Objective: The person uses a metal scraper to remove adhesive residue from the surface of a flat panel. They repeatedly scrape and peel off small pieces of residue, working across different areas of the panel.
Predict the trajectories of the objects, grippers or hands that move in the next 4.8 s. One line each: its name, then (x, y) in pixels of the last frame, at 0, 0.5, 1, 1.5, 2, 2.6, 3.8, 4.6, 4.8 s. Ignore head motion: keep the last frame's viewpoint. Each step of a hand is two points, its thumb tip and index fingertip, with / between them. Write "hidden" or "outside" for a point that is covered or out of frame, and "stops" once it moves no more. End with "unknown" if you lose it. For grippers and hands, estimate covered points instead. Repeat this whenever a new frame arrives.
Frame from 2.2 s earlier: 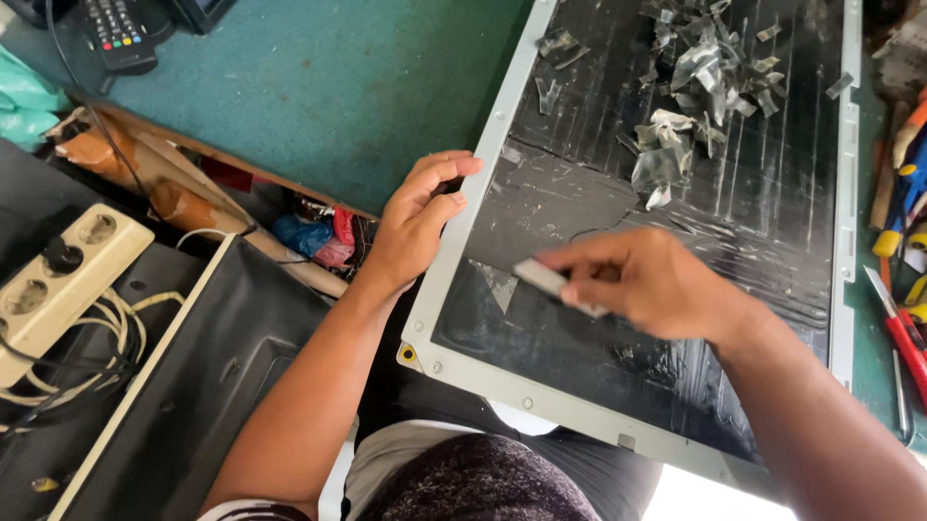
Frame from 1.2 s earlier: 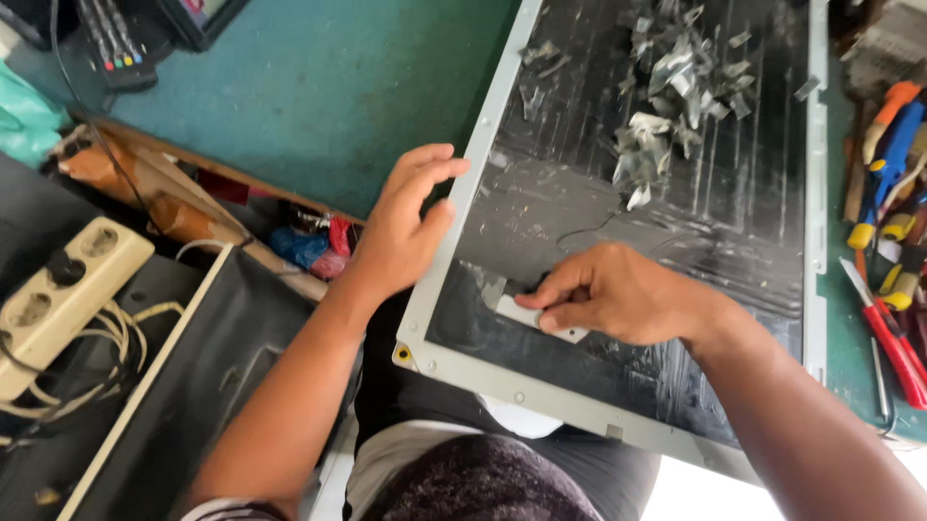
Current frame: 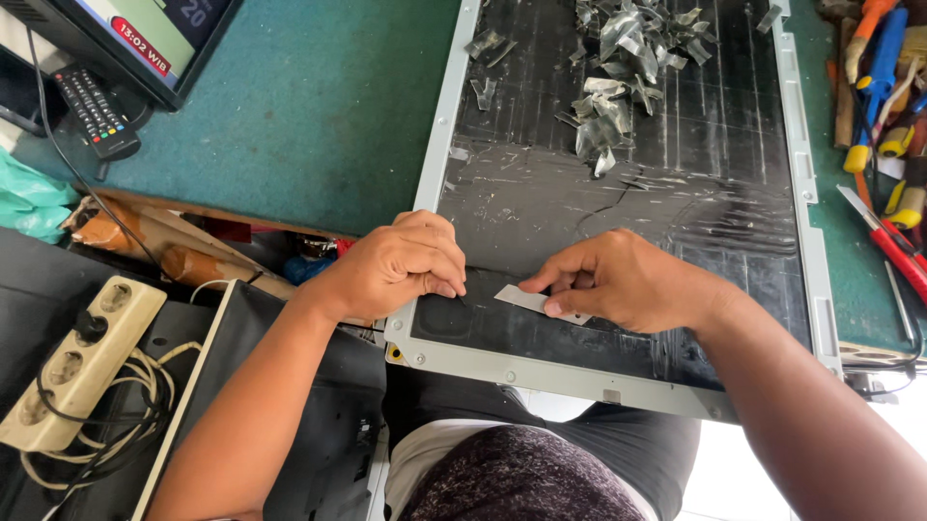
translucent gray film piece: hidden hidden (435, 282) (437, 277) (436, 272) (427, 278) (415, 277) (425, 278) (422, 283)
left hand: (461, 289)/(462, 295) (450, 289)/(451, 294) (453, 299)/(450, 292) (463, 285)/(428, 306) (450, 279)/(417, 301) (436, 274)/(414, 299) (408, 270)/(394, 298) (458, 239)/(380, 258) (442, 257)/(404, 282)

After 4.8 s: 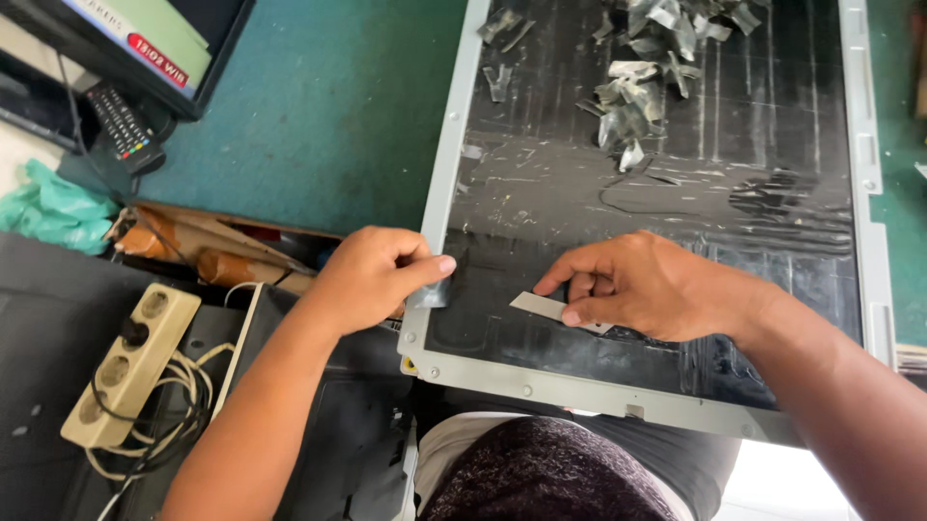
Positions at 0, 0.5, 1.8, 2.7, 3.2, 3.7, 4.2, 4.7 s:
translucent gray film piece: (430, 288) (428, 287) (428, 283) (417, 272) (415, 270) (444, 288) (423, 287) (427, 288)
left hand: (448, 263)/(408, 291) (427, 267)/(386, 292) (442, 302)/(397, 324) (413, 269)/(385, 286) (407, 264)/(379, 286) (437, 325)/(458, 297) (418, 261)/(428, 271) (422, 282)/(438, 275)
right hand: (562, 316)/(541, 303) (564, 315)/(540, 303) (559, 317)/(539, 303) (559, 315)/(535, 300) (558, 316)/(536, 300) (571, 302)/(543, 282) stops

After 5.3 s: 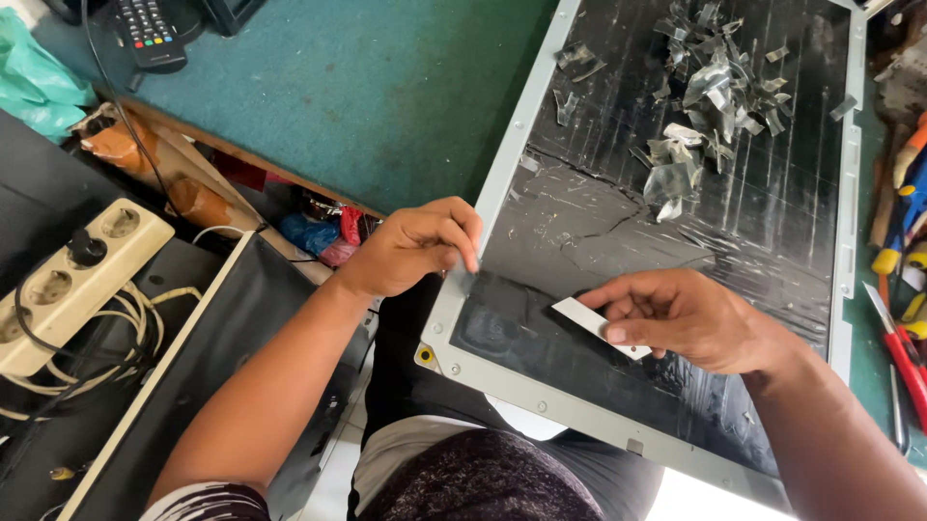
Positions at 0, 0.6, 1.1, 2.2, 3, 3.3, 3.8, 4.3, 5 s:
flat metal scraper blade: (601, 327) (612, 322) (658, 362) (748, 377) (548, 300) (525, 303) (516, 319) (499, 352) (486, 347)
translucent gray film piece: (465, 275) (319, 168) (532, 210) hidden hidden hidden hidden hidden hidden
left hand: (460, 257)/(472, 269) (343, 167)/(332, 166) (513, 194)/(531, 194) outside/(648, 441) (513, 396)/(454, 268) (507, 392)/(454, 272) (496, 396)/(441, 271) (488, 387)/(441, 272) (489, 392)/(439, 274)
right hand: (611, 334)/(577, 306) (621, 324)/(593, 310) (672, 368)/(648, 354) (755, 395)/(742, 348) (561, 310)/(531, 284) (538, 314)/(509, 290) (528, 347)/(513, 307) (490, 354)/(478, 340) (495, 355)/(475, 339)

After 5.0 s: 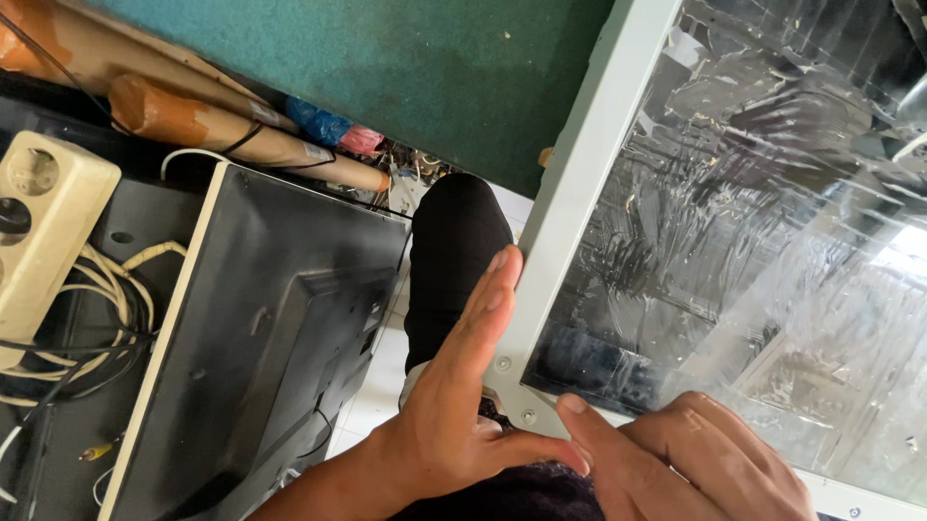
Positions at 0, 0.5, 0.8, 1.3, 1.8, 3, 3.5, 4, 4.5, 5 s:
flat metal scraper blade: (582, 411) (583, 416) (584, 419) (598, 421) (641, 434) (782, 479) (914, 509) outside (660, 343) (634, 339)
left hand: (579, 460)/(507, 294) (579, 465)/(506, 291) (575, 454)/(504, 295) (578, 448)/(494, 295) (578, 460)/(497, 292) (573, 446)/(485, 290) (512, 435)/(448, 266) (594, 454)/(501, 273) (594, 483)/(505, 315) (587, 487)/(501, 289)
right hand: (595, 422)/(565, 399) (588, 402)/(560, 405) (569, 416)/(558, 400) (580, 429)/(574, 408) (624, 452)/(612, 419) (788, 516)/(764, 458) outside/(898, 487) outside (674, 368)/(652, 316) (651, 358)/(631, 334)

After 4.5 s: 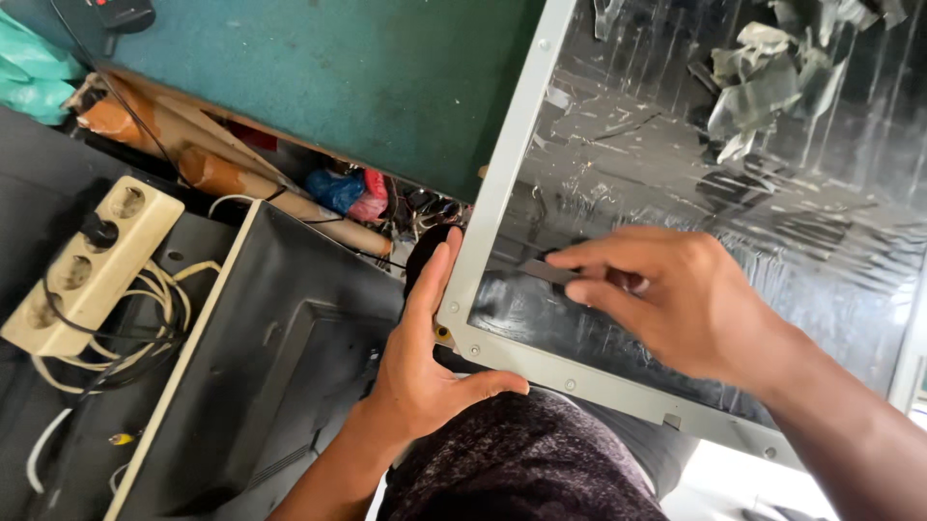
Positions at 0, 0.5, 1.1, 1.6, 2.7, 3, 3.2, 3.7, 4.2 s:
flat metal scraper blade: (562, 276) (544, 276) (562, 287) (552, 271) (583, 288) (552, 269) (595, 296) (571, 274) (561, 260)
right hand: (572, 291)/(556, 260) (557, 287)/(542, 273) (575, 290)/(541, 277) (576, 286)/(536, 271) (601, 291)/(563, 287) (572, 282)/(537, 261) (614, 301)/(572, 286) (594, 291)/(553, 271) (580, 279)/(543, 251)

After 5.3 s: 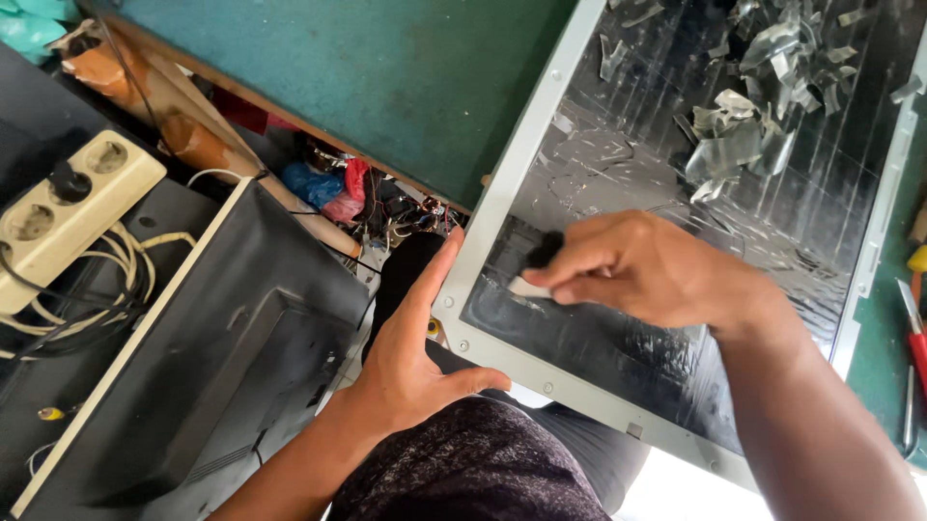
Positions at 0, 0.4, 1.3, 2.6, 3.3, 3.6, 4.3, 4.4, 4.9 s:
flat metal scraper blade: (540, 288) (545, 294) (537, 290) (552, 297) (564, 280) (557, 302) (565, 307) (568, 307) (578, 311)
left hand: (504, 384)/(450, 242) (508, 383)/(452, 239) (507, 385)/(453, 240) (510, 386)/(455, 240) (515, 387)/(458, 244) (513, 387)/(453, 244) (505, 322)/(554, 279) (512, 327)/(570, 283) (513, 313)/(572, 286)
right hand: (553, 302)/(526, 290) (564, 298)/(535, 285) (557, 304)/(528, 292) (566, 303)/(536, 297) (582, 297)/(548, 276) (572, 308)/(550, 304) (583, 311)/(555, 301) (587, 312)/(560, 303) (597, 321)/(567, 307)

